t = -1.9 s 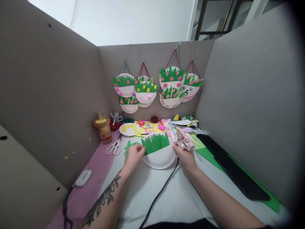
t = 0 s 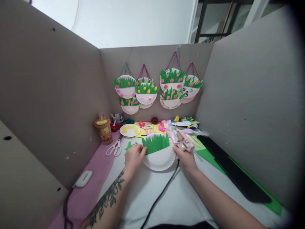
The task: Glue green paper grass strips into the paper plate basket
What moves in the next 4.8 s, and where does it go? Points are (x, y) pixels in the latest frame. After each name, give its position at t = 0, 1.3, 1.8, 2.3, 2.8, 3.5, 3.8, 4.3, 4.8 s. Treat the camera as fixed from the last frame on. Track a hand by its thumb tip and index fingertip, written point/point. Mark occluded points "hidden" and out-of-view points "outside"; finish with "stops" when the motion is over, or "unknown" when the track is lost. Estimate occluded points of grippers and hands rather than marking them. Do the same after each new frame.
paper plate basket with green grass: (158, 153) (158, 154) (158, 155) (157, 157) (157, 157) (157, 158) (157, 157) (158, 150) (158, 146)
green paper grass strip: hidden (139, 150) (140, 153) (139, 155) (139, 156) (139, 157) (139, 156) (140, 145) hidden
left hand: (145, 148)/(144, 151) (139, 141)/(137, 142) (142, 145)/(140, 144) (141, 143)/(140, 146) (143, 145)/(141, 145) (142, 144)/(139, 148) (143, 146)/(142, 147) (143, 144)/(138, 137) (148, 151)/(146, 151)

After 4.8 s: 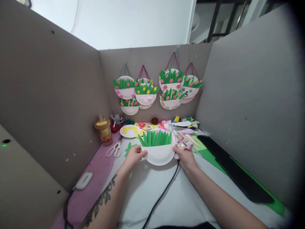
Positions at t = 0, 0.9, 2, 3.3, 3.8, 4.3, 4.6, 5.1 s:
paper plate basket with green grass: (158, 147) (158, 146) (159, 145) (156, 149) (155, 153) (156, 151) (156, 150) (158, 148)
pink hot glue gun: (186, 141) (184, 142) (184, 141) (180, 144) (180, 143) (181, 143) (182, 143) (184, 142)
left hand: (148, 152)/(146, 151) (142, 148)/(142, 151) (127, 147)/(124, 147) (142, 143)/(142, 146) (147, 151)/(147, 155) (147, 150)/(146, 152) (140, 143)/(140, 146) (126, 150)/(126, 149)
right hand: (173, 146)/(176, 143) (172, 147)/(176, 144) (173, 147)/(176, 144) (170, 150)/(172, 148) (170, 150)/(171, 148) (171, 150)/(172, 147) (171, 148)/(172, 146) (172, 148)/(175, 145)

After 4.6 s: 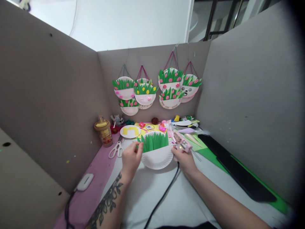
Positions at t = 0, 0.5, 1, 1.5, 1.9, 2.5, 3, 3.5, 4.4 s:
green paper grass strip: hidden hidden hidden hidden hidden (132, 139) (136, 137) (140, 139) (146, 146)
left hand: (140, 144)/(140, 146) (126, 151)/(126, 150) (129, 150)/(128, 149) (127, 149)/(128, 149) (133, 149)/(133, 150) (130, 145)/(130, 145) (140, 143)/(139, 144) (142, 145)/(142, 147) (144, 148)/(145, 152)

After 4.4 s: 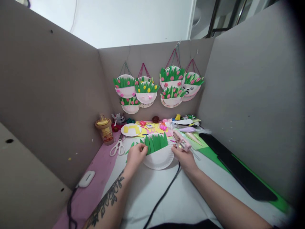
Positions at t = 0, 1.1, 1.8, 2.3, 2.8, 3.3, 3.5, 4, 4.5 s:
paper plate basket with green grass: (158, 151) (156, 153) (156, 154) (156, 153) (157, 150) (161, 141) (161, 142) hidden hidden
pink hot glue gun: (182, 141) (180, 142) (180, 143) (182, 142) (184, 141) (191, 138) (190, 138) (174, 141) (146, 139)
left hand: (145, 147)/(146, 150) (151, 152)/(153, 155) (151, 150)/(153, 153) (151, 150)/(151, 154) (141, 142)/(137, 139) (151, 150)/(150, 147) (151, 151)/(150, 152) (134, 140)/(138, 142) (124, 142)/(125, 143)

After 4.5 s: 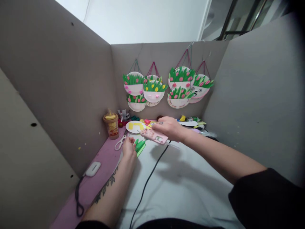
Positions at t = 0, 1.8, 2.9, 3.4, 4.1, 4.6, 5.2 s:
paper plate basket with green grass: hidden (170, 145) hidden (171, 144) (172, 143) (175, 143) (180, 138)
pink hot glue gun: (154, 136) (192, 136) hidden (194, 137) (194, 140) (193, 141) (202, 138)
green paper grass strip: hidden (148, 147) (155, 160) (155, 160) (155, 160) (155, 160) (158, 158)
green paper grass strip: hidden hidden (144, 137) (135, 145) stops
left hand: (129, 137)/(131, 138) (142, 140)/(139, 133) (136, 134)/(135, 133) (151, 138)/(149, 137) (161, 140)/(159, 130) (159, 130)/(158, 125) (155, 158)/(157, 152)
right hand: (155, 130)/(153, 130) (182, 141)/(184, 141) unknown

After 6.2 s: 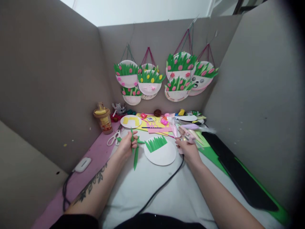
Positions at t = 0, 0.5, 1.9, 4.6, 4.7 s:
paper plate basket with green grass: (160, 151) (160, 151) (160, 151) (161, 144) (161, 144)
pink hot glue gun: (188, 138) (175, 144) (161, 158) (184, 136) (184, 136)
green paper grass strip: (132, 137) (139, 139) (140, 145) (138, 138) (137, 137)
left hand: (133, 130)/(137, 132) (142, 139)/(142, 136) (143, 138)/(140, 139) (138, 136)/(135, 134) (138, 136)/(134, 134)

